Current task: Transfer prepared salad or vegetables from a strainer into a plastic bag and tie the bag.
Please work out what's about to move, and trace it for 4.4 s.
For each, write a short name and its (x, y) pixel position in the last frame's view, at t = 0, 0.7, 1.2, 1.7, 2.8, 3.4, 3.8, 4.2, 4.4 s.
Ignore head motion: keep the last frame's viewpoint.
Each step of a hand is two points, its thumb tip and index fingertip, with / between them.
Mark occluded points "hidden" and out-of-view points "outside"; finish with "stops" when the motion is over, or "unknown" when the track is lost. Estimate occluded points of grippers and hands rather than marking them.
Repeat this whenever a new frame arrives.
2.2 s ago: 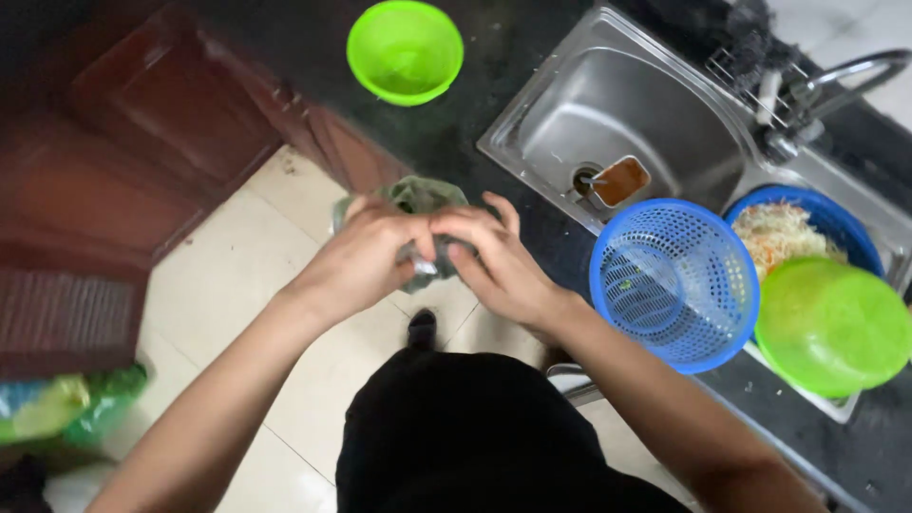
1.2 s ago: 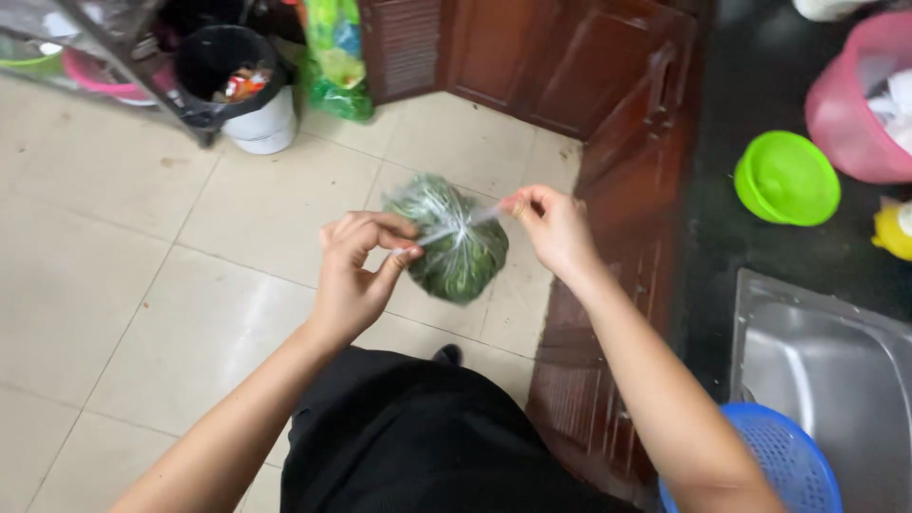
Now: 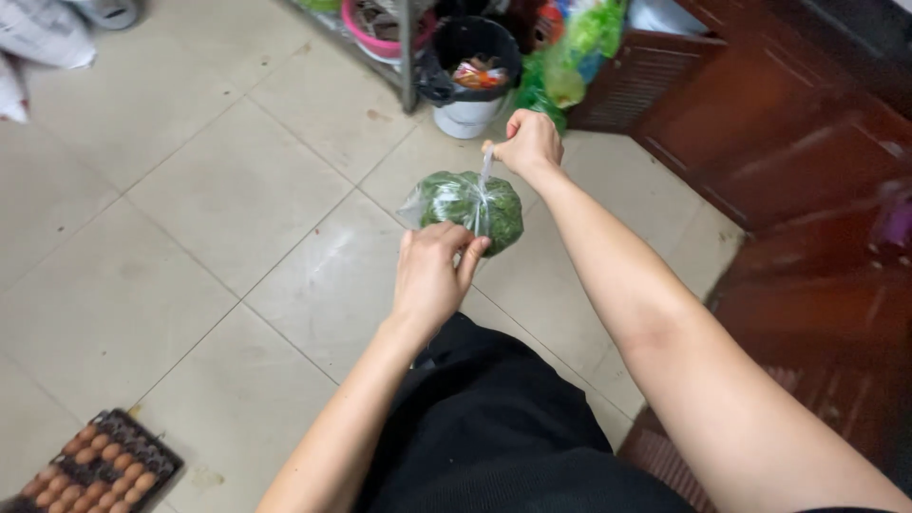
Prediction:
small clear bag of green herbs: (470, 211) (443, 24) outside outside outside outside outside outside outside
left hand: (486, 243)/(471, 249) (436, 37)/outside outside outside outside outside outside outside outside
right hand: (486, 148)/(515, 141) outside outside outside outside outside outside outside outside

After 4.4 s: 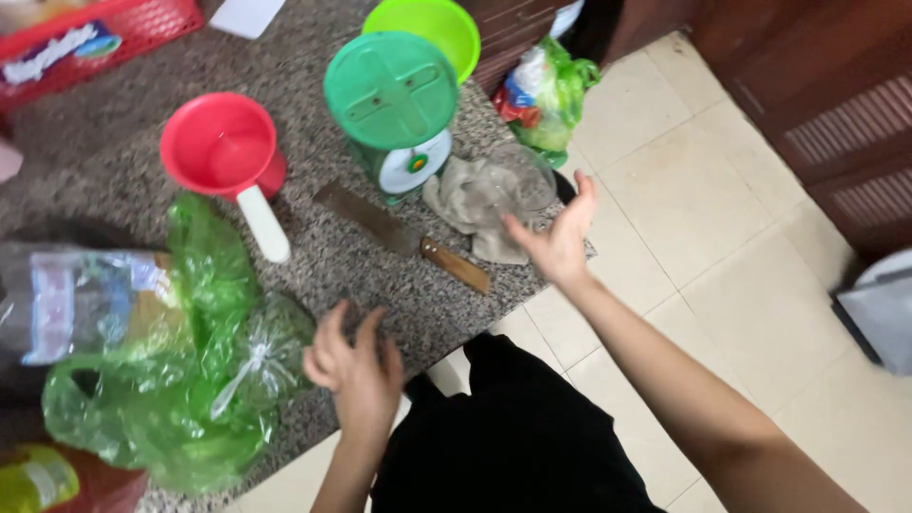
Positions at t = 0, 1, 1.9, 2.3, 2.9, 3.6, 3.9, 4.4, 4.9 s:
clear plastic container: (516, 182) outside outside outside outside outside outside stops
left hand: (384, 339)/(371, 313) (824, 250)/(776, 228) outside outside outside outside outside outside outside
right hand: (508, 215)/(568, 169) (902, 262)/outside outside outside outside outside outside outside outside

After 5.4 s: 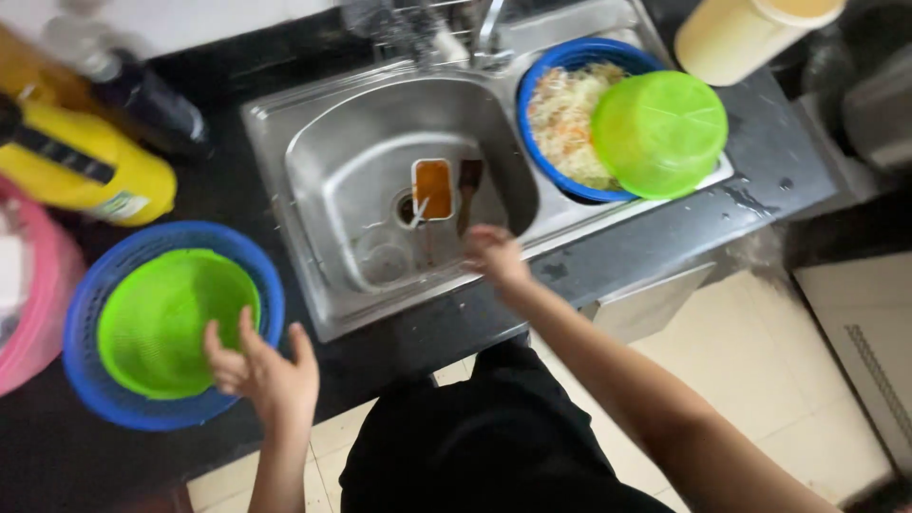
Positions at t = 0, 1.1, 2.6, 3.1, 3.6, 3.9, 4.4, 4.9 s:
large green strainer: (660, 134) (663, 71) (654, 70) (649, 92) (655, 99) (639, 109) (642, 119) (634, 183)
left hand: (294, 327)/(239, 312) (543, 244)/(522, 212) (567, 170)/(551, 153) (556, 168)/(542, 151) (555, 146)/(540, 145) (568, 132)/(541, 123) (552, 110)/(528, 113) (604, 160)/(581, 167)
right hand: (475, 245)/(473, 231) (675, 135)/(655, 125) (623, 157)/(585, 157) (591, 175)/(574, 186) (600, 168)/(583, 177) (597, 169)/(581, 183) (622, 180)/(602, 210) (631, 148)/(633, 128)

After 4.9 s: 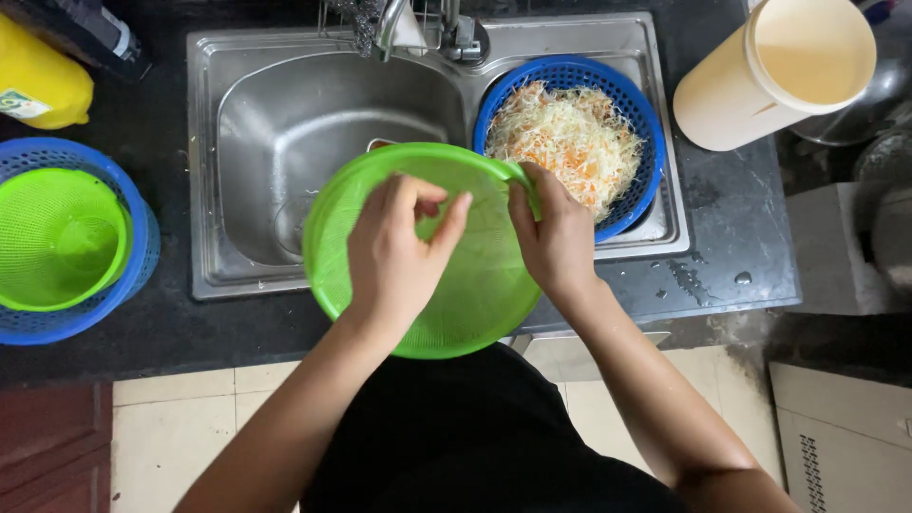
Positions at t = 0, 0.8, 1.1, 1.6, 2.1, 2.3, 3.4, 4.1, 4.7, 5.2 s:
small green strainer: (57, 239) (57, 239) (57, 239) (57, 239) (57, 239) (57, 239) (68, 176) outside (46, 247) (46, 247)
large green strainer: (426, 251) (418, 274) (421, 277) (418, 274) (416, 271) (413, 268) (322, 125) outside (55, 269) (55, 269)
blue colander of shredded cabbage and carrot: (570, 147) (570, 147) (570, 147) (570, 147) (570, 147) (570, 147) (570, 147) (570, 147) (570, 147) (537, 166)
left hand: (464, 200)/(436, 203) (456, 195)/(443, 181) (453, 194)/(442, 170) (449, 178)/(429, 168) (436, 171)/(443, 162) (424, 166)/(439, 151) (69, 230)/(30, 225) outside (221, 280)/(181, 235) (386, 322)/(369, 282)
right hand: (517, 187)/(524, 165) (490, 193)/(482, 161) (486, 192)/(476, 171) (479, 192)/(469, 172) (475, 191)/(470, 169) (466, 188)/(471, 162) (410, 135)/(413, 106) (79, 145)/(116, 143) (442, 231)/(445, 225) (538, 230)/(514, 238)

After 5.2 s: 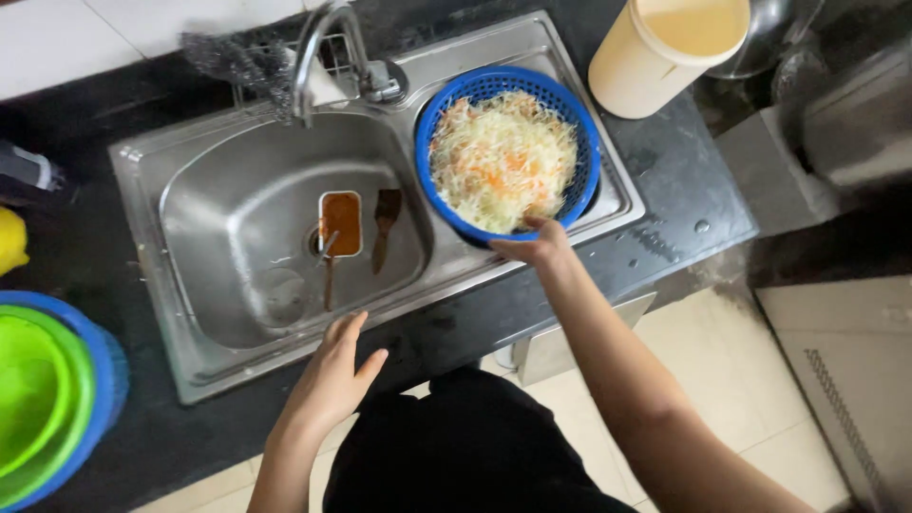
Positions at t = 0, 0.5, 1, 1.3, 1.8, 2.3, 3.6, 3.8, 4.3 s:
blue colander of shredded cabbage and carrot: (507, 154) (513, 127) (532, 114) (541, 130) (519, 126) (435, 173) hidden hidden hidden
left hand: (383, 348)/(358, 309) (412, 338)/(384, 309) (394, 373)/(365, 344) (401, 382)/(372, 350) (452, 316)/(424, 287) (399, 416)/(353, 404) outside outside outside
right hand: (522, 217)/(500, 229) (506, 188)/(483, 211) (536, 167)/(523, 164) (587, 206)/(569, 206) (584, 190)/(569, 198) (433, 357)/(421, 372) outside outside outside

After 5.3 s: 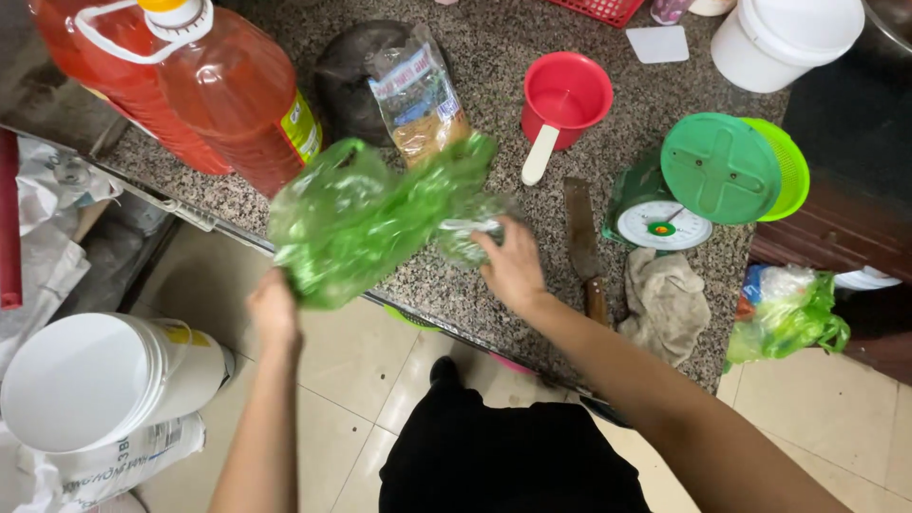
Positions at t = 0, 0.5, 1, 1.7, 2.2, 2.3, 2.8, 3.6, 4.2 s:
small clear bag of green herbs: (470, 231) (542, 229) hidden hidden hidden hidden hidden hidden hidden
green plastic bag: (370, 221) (505, 394) outside outside outside outside outside outside outside
left hand: (275, 273)/(291, 279) (369, 331)/(402, 325) outside outside outside outside outside outside outside
right hand: (486, 271)/(474, 236) (579, 286)/(546, 285) outside outside outside outside outside outside outside

